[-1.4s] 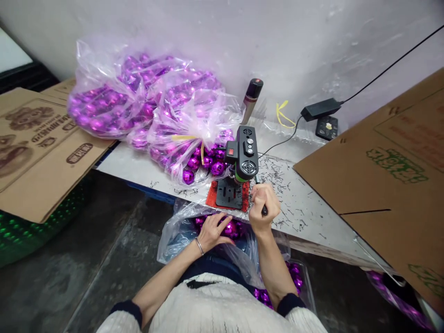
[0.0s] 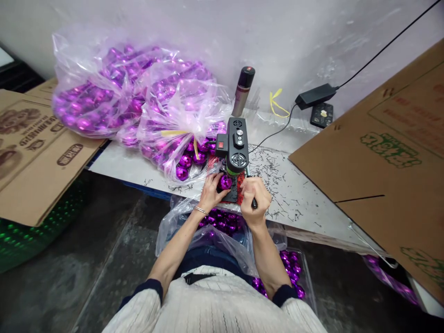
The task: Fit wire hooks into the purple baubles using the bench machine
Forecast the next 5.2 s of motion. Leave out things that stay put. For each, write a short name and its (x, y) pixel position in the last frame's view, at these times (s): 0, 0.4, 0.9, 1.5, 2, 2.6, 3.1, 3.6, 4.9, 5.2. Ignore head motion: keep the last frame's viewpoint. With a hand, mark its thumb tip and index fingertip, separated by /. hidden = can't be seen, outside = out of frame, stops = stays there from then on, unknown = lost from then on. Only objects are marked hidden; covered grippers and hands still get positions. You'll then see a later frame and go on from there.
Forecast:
shiny purple bauble: hidden hidden hidden hidden hidden (209, 176) (221, 180) (227, 182) (234, 229) hidden
left hand: (229, 189)/(223, 173) (231, 190)/(225, 173) (232, 192)/(225, 174) (230, 193)/(223, 176) (207, 177)/(206, 166) (210, 173)/(205, 166) (225, 185)/(216, 172) (230, 190)/(224, 174) (229, 229)/(226, 204) (200, 163)/(195, 158)
right hand: (248, 187)/(239, 194) (248, 188)/(239, 196) (243, 197)/(237, 200) (250, 187)/(242, 196) (247, 187)/(240, 197) (247, 187)/(240, 197) (246, 188)/(240, 198) stops

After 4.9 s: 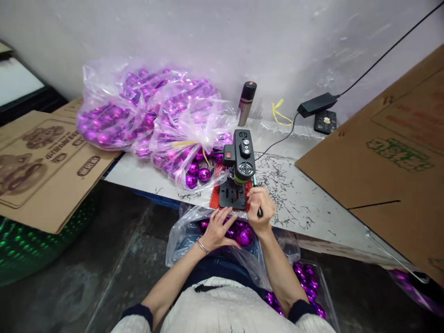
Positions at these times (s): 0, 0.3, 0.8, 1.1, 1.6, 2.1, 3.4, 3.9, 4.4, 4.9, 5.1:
shiny purple bauble: (205, 174) (204, 173) (216, 177) (224, 187) (235, 184) (237, 185) (233, 215) hidden hidden hidden hidden
shiny purple bauble: (191, 180) (191, 180) (191, 180) (191, 180) (191, 180) (191, 180) (191, 180) (182, 180) (194, 174) (212, 183) (213, 185)
black-handled machine lever: (259, 210) (258, 210) (261, 209) (268, 200) (267, 204) (265, 208) (264, 206) (260, 209) stops
left hand: (239, 237)/(235, 211) (208, 171)/(202, 167) (217, 178)/(210, 167) (224, 188)/(218, 181) (236, 195)/(228, 180) (236, 197)/(230, 182) (234, 223)/(239, 212) (197, 178)/(192, 172) (200, 181)/(192, 168) (208, 181)/(213, 181) (210, 181)/(213, 181)
right hand: (255, 196)/(247, 204) (254, 197)/(247, 206) (255, 194)/(249, 204) (260, 184)/(254, 196) (259, 188)/(250, 196) (257, 194)/(249, 201) (258, 191)/(250, 200) (255, 195)/(248, 204) stops

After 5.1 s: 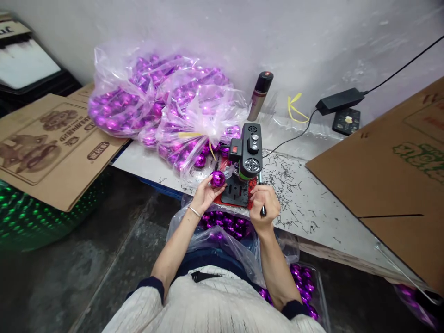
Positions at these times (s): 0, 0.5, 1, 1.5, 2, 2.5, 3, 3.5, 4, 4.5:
shiny purple bauble: (217, 179) (214, 180) (231, 185) (235, 187) (235, 185) (239, 184) (239, 184) (238, 185) (234, 213) hidden
left hand: (214, 176)/(217, 175) (213, 178)/(215, 177) (236, 191)/(227, 179) (242, 196)/(235, 182) (242, 193)/(236, 180) (242, 193)/(237, 180) (242, 193)/(237, 180) (241, 192)/(238, 180) (238, 222)/(239, 204) (203, 163)/(201, 153)

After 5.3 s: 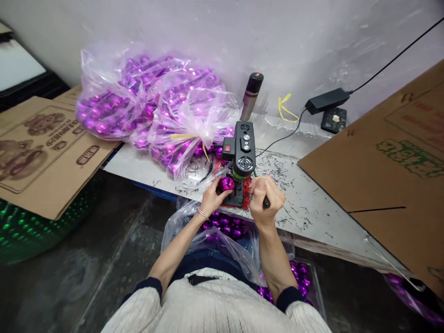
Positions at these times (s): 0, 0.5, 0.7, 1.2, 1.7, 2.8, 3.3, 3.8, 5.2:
shiny purple bauble: hidden hidden hidden hidden hidden (202, 154) (218, 182) (230, 186) (232, 213)
black-handled machine lever: (266, 201) (260, 207) (255, 209) (251, 210) (263, 205) (254, 209) (263, 203) (262, 204) (262, 206)
left hand: (231, 191)/(223, 177) (234, 195)/(229, 178) (234, 195)/(230, 178) (235, 195)/(230, 179) (234, 203)/(232, 186) (206, 159)/(201, 144) (219, 182)/(218, 177) (235, 192)/(229, 178) (233, 222)/(236, 208)
right hand: (258, 184)/(250, 194) (254, 192)/(246, 199) (250, 196)/(243, 202) (248, 201)/(241, 204) (255, 191)/(247, 199) (250, 196)/(243, 205) (257, 187)/(249, 198) stops

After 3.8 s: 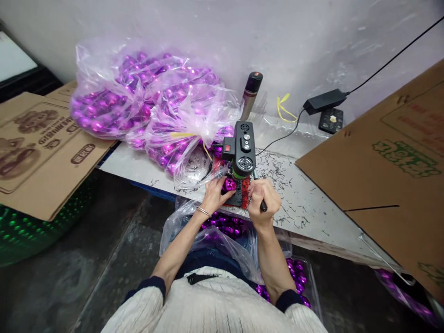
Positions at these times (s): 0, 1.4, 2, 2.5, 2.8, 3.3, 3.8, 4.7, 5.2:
shiny purple bauble: (229, 186) (232, 213) hidden hidden hidden hidden hidden hidden hidden
shiny purple bauble: hidden hidden hidden hidden (203, 173) (223, 183) (230, 183) stops
left hand: (235, 192)/(228, 177) (232, 221)/(235, 207) (208, 151)/(206, 143) unknown

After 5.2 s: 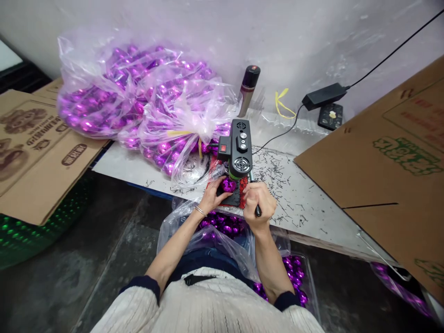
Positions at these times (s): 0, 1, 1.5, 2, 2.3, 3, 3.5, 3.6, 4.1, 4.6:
shiny purple bauble: hidden hidden hidden hidden (211, 148) (210, 183) (227, 185) stops
black-handled machine lever: (257, 209) (248, 209) (261, 203) (252, 209) (252, 208) (254, 208) (253, 208) (254, 209) (254, 210) (249, 210)
left hand: (232, 193)/(227, 178) (232, 193)/(227, 177) (230, 194)/(224, 177) (211, 173)/(215, 165) (223, 148)/(221, 145) (204, 178)/(212, 178) (231, 193)/(225, 177) stops
right hand: (251, 193)/(242, 201) (245, 200)/(238, 203) (255, 188)/(245, 199) (249, 194)/(239, 203) (248, 195)/(239, 204) (249, 194)/(240, 202) (249, 194)/(240, 201) (248, 194)/(240, 201) (248, 196)/(239, 202) (244, 201)/(237, 203)

